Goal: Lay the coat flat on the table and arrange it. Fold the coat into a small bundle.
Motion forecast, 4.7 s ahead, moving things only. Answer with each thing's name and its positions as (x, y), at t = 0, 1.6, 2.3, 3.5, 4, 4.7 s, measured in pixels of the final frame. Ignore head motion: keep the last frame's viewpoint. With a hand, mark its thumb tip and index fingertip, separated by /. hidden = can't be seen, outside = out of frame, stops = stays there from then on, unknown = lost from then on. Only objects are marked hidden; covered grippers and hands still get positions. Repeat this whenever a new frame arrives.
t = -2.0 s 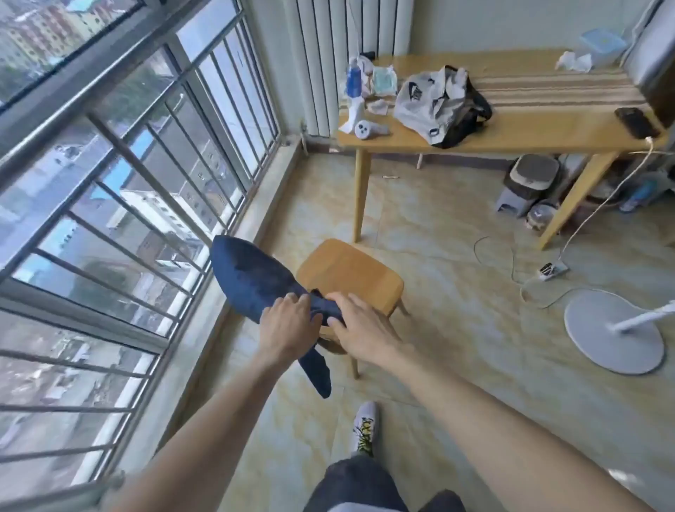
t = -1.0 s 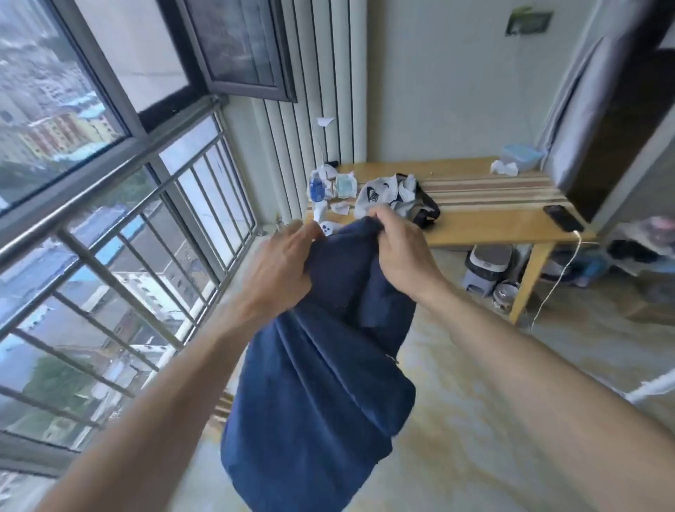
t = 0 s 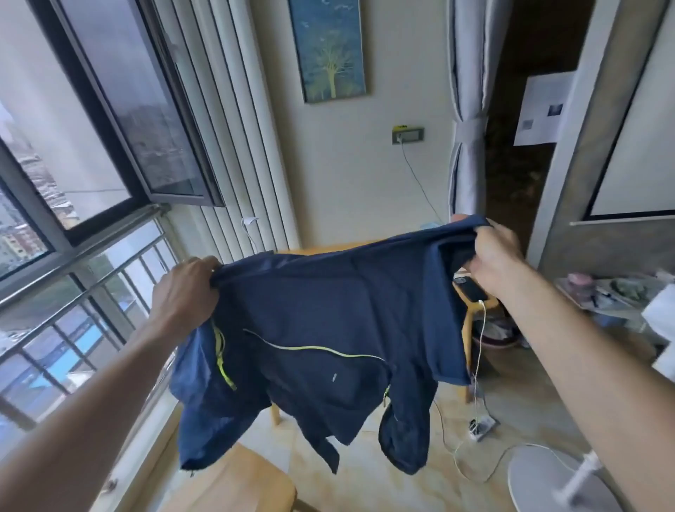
navy blue hooded coat: (322, 338) (376, 240) (375, 271) (376, 255) (380, 272) (381, 270)
left hand: (204, 283)/(216, 273) (322, 222)/(321, 235) (317, 262)/(310, 264) (355, 249)/(360, 247) (340, 252)/(346, 254) (394, 266)/(393, 260)
right hand: (471, 235)/(454, 222) (395, 192)/(394, 191) (421, 264)/(423, 265) (393, 247)/(385, 248) (413, 252)/(414, 252) (443, 287)/(448, 282)

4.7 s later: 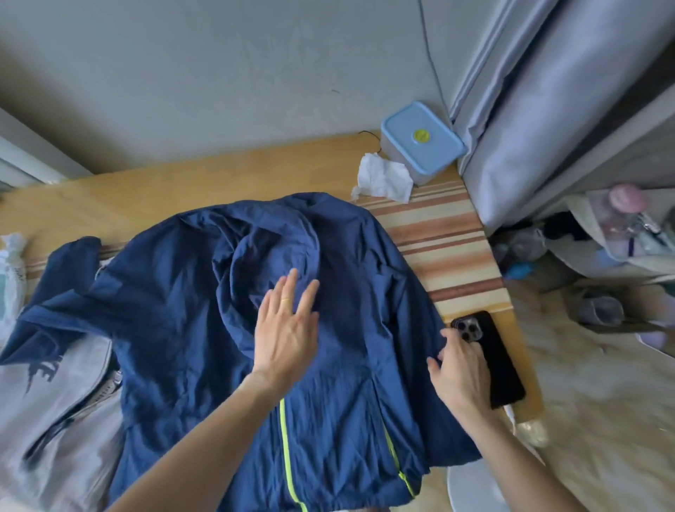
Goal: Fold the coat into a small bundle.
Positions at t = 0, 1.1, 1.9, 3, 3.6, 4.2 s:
navy blue hooded coat: (269, 348) (282, 352) (271, 337) (308, 328) (284, 327) (311, 329)
left hand: (311, 315)/(309, 285) (505, 362)/(494, 337) (123, 269)/(178, 255) (178, 269)/(174, 251) outside (205, 299)/(208, 286)
right hand: (430, 360)/(442, 335) (502, 326)/(509, 332) (149, 243)/(191, 272) (328, 240)/(347, 213) (220, 277)/(230, 253) (410, 233)/(395, 252)

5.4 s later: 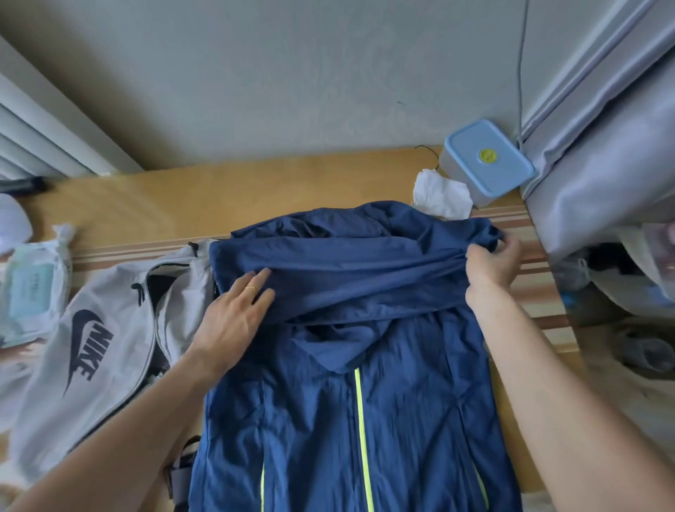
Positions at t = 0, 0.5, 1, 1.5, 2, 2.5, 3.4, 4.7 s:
navy blue hooded coat: (353, 359) (353, 370) (353, 369) (353, 369) (356, 414) (349, 314) (350, 297) (435, 298)
left hand: (238, 324)/(257, 302) (294, 336)/(286, 305) outside/(273, 468) outside outside (180, 317)/(187, 277) (240, 322)/(203, 334) (456, 316)/(450, 299)
right hand: (470, 255)/(482, 236) (429, 312)/(435, 282) outside/(434, 468) outside outside (518, 230)/(507, 235) (368, 265)/(377, 240) (526, 284)/(524, 265)

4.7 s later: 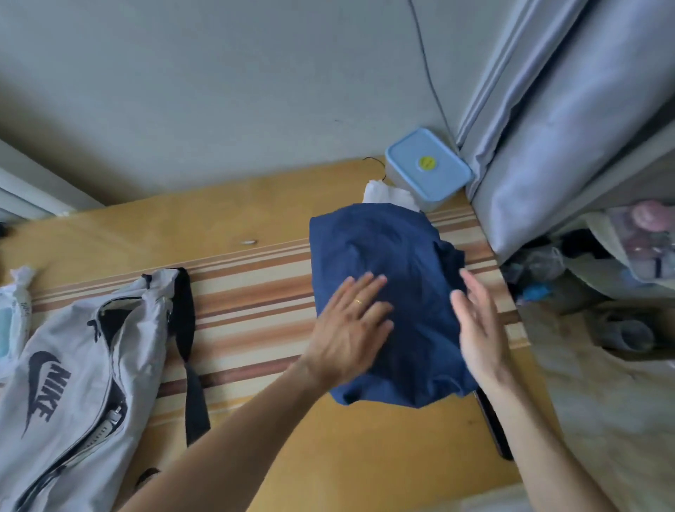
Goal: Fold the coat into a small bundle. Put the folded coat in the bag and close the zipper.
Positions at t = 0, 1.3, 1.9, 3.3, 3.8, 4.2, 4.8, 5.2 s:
navy blue hooded coat: (390, 306) (344, 385) (354, 336) (392, 367) (188, 344) (186, 362) (128, 409) hidden
light gray Nike waist bag: (84, 396) (84, 396) (84, 396) (84, 396) (84, 396) (92, 402) (76, 402) (72, 408)
left hand: (392, 326)/(389, 309) (278, 470)/(289, 435) (281, 325)/(246, 344) (367, 376)/(355, 363) (75, 382)/(74, 390) (33, 458)/(45, 446) outside outside
right hand: (454, 289)/(457, 269) (368, 433)/(370, 436) (317, 350)/(323, 319) (385, 364)/(387, 334) (123, 370)/(161, 316) (111, 382)/(123, 332) outside/(51, 371) (21, 479)/(48, 459)

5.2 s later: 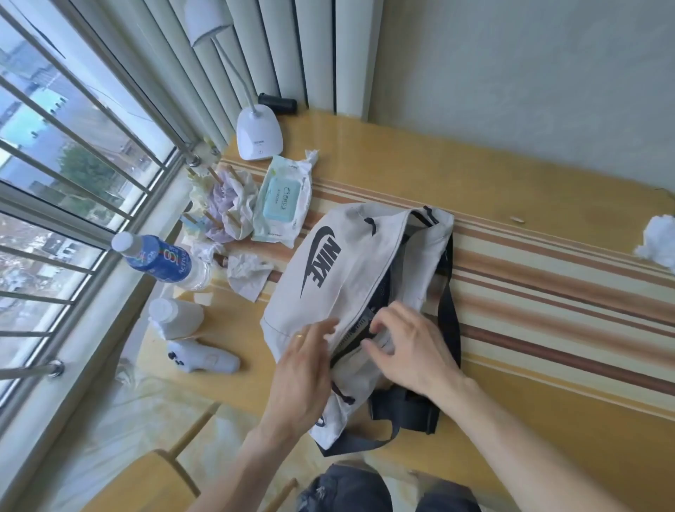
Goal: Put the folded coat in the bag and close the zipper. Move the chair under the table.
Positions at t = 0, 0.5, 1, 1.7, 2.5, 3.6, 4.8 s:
light gray Nike waist bag: (353, 296) (350, 295) (348, 296) (345, 309) stops
wooden spindle-back chair: (142, 488) (142, 488) (142, 488) (142, 488) (142, 488) outside outside
left hand: (323, 345)/(340, 322) (321, 395)/(321, 372) (310, 389)/(307, 388) (306, 433)/(301, 429) outside outside outside
right hand: (364, 341)/(376, 334) (321, 375)/(344, 393) (425, 216)/(422, 231) (375, 435)/(386, 396) outside outside outside

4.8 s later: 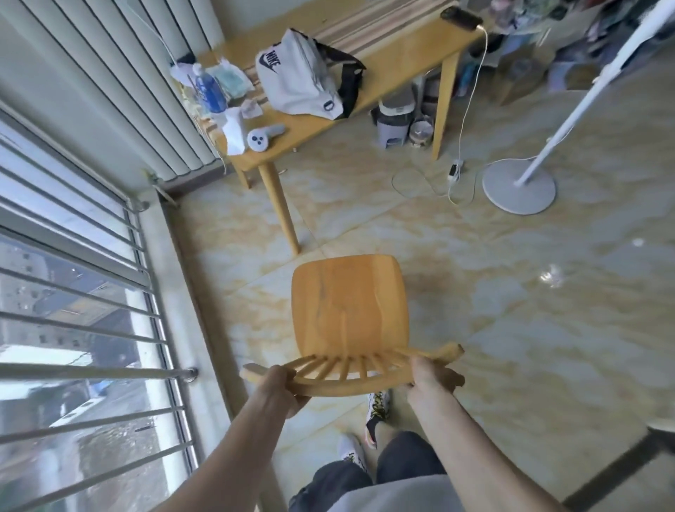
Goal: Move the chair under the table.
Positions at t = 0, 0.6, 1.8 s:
wooden spindle-back chair: (350, 322) (339, 217) (348, 89)
left hand: (299, 378)/(308, 374) (287, 217)/(280, 223) (323, 100)/(318, 96)
right hand: (409, 364)/(441, 366) (384, 204)/(389, 201) (384, 70)/(390, 70)

